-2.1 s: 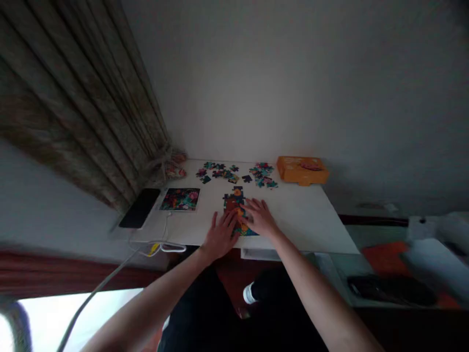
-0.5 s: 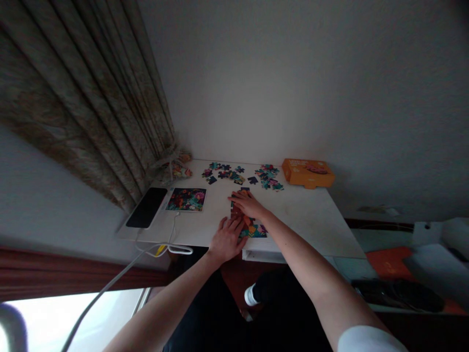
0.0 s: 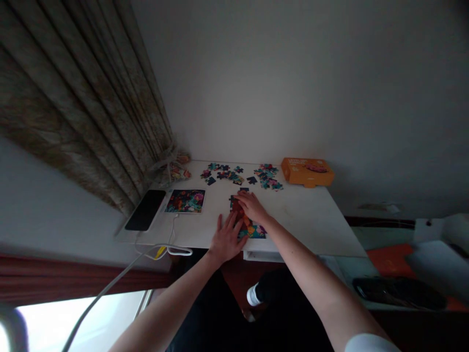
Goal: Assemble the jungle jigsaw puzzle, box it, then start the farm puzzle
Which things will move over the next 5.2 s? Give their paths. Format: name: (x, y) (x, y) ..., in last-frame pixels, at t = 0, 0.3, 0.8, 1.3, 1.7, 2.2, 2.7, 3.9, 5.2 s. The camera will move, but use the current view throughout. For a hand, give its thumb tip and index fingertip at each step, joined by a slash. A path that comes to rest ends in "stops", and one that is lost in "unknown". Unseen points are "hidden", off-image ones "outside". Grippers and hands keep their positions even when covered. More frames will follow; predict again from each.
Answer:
blue and purple jigsaw piece: (225, 168) (225, 168) (225, 168) (225, 168) (224, 168) (224, 167) (231, 166) (262, 205) (258, 208)
left hand: (246, 235)/(243, 220) (246, 235)/(245, 217) (245, 234)/(245, 219) (241, 217)/(243, 208) (223, 172)/(226, 167) (224, 170)/(225, 164) (231, 167)/(231, 166) (243, 226)/(246, 215) (243, 229)/(247, 218)
right hand: (239, 201)/(232, 197) (249, 220)/(245, 209) (248, 223)/(246, 211) (249, 219)/(246, 212) (252, 214)/(249, 210) (249, 218)/(248, 209) (258, 208)/(256, 203) (267, 206)/(264, 202) (256, 213)/(253, 211)

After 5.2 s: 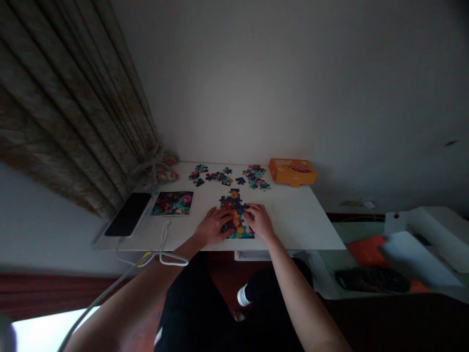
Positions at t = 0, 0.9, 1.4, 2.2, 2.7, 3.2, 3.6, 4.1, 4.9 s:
dark blue jigsaw piece with pink patch: (211, 176) (211, 176) (211, 176) (207, 175) (217, 182) (221, 197) (220, 199) (213, 205) (216, 199)
left hand: (232, 230)/(235, 219) (218, 203)/(219, 196) (220, 209)/(222, 200) (221, 209)/(223, 200) (215, 199)/(212, 191) (219, 204)/(222, 193) (219, 203)/(222, 194) (212, 209)/(214, 201) (212, 202)/(217, 199)
right hand: (245, 213)/(241, 212) (245, 213)/(241, 211) (241, 204)/(239, 204) (207, 180)/(204, 172) (216, 183)/(220, 181) (221, 197)/(225, 199) (239, 212)/(239, 204) stops

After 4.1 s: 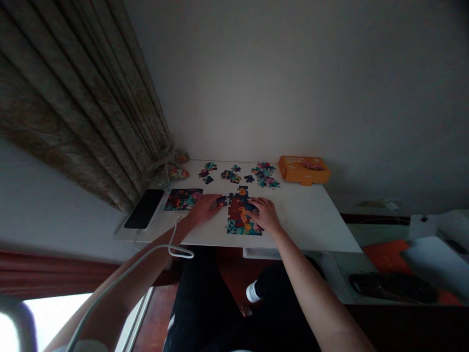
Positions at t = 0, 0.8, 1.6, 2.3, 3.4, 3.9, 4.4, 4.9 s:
dark jigsaw piece with red flower: (213, 166) (213, 166) (213, 166) (213, 166) (213, 166) (216, 170) (213, 174) (220, 205)
left hand: (221, 205)/(223, 197) (221, 199)/(226, 195) (224, 201)/(229, 196) (228, 203)/(230, 193) (213, 171)/(211, 167) (217, 173)/(217, 164) (219, 176)/(215, 171) (221, 208)/(215, 207)
right hand: (246, 210)/(247, 203) (246, 210)/(247, 202) (246, 210)/(247, 202) (247, 208)/(247, 201) (251, 201)/(251, 199) stops

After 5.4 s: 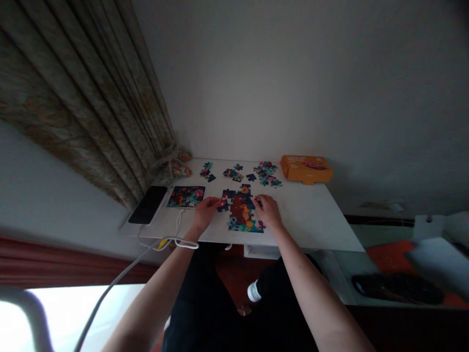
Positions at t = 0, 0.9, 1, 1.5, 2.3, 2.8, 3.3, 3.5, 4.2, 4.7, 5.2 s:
teal and magenta jigsaw piece: hidden hidden hidden hidden (271, 167) (271, 167) (269, 166) (267, 167) (260, 168) (243, 202) (236, 207)
left hand: (221, 202)/(220, 202) (225, 198)/(226, 198) (225, 199)/(226, 198) (229, 210)/(232, 202) (232, 212)/(235, 204) (232, 210)/(235, 204) (231, 210)/(234, 204) (232, 210)/(234, 204) (233, 209)/(234, 202) (237, 216)/(234, 199) (236, 216)/(233, 200)
right hand: (254, 200)/(254, 200) (253, 200)/(253, 200) (253, 200)/(253, 200) (250, 204)/(253, 200) (252, 204)/(252, 200) (261, 188)/(260, 186) (264, 165)/(269, 166) (263, 165)/(269, 166) (258, 171)/(262, 168) (243, 204)/(250, 202) (238, 205)/(241, 207)

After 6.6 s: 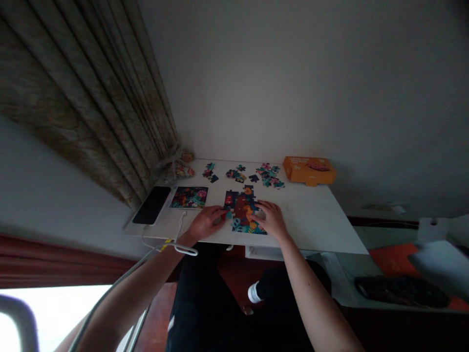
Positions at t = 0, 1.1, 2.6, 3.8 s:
left hand: (222, 220)/(227, 212) (223, 218)/(231, 215) (225, 220)/(232, 213) (245, 222)/(248, 211)
right hand: (252, 214)/(253, 206) (253, 213)/(253, 206) (255, 211)/(255, 204) (274, 186)/(280, 181)

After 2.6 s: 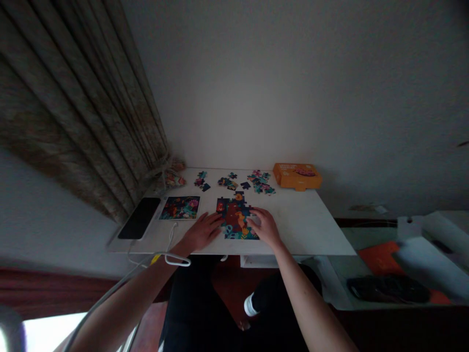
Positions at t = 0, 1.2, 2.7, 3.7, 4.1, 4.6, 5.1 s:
turquoise patterned jigsaw piece: (269, 190) (271, 191) (257, 211) (262, 212) (257, 217) (251, 218) (250, 219)
left hand: (218, 230)/(225, 222) (238, 231)/(241, 219) (237, 228)/(239, 219) (236, 230)/(240, 221) stops
right hand: (248, 219)/(248, 212) (266, 193)/(272, 188) (261, 210)/(263, 210) (266, 209)/(267, 207) (257, 212)/(258, 209) (248, 214)/(246, 212) (249, 215)/(246, 214)

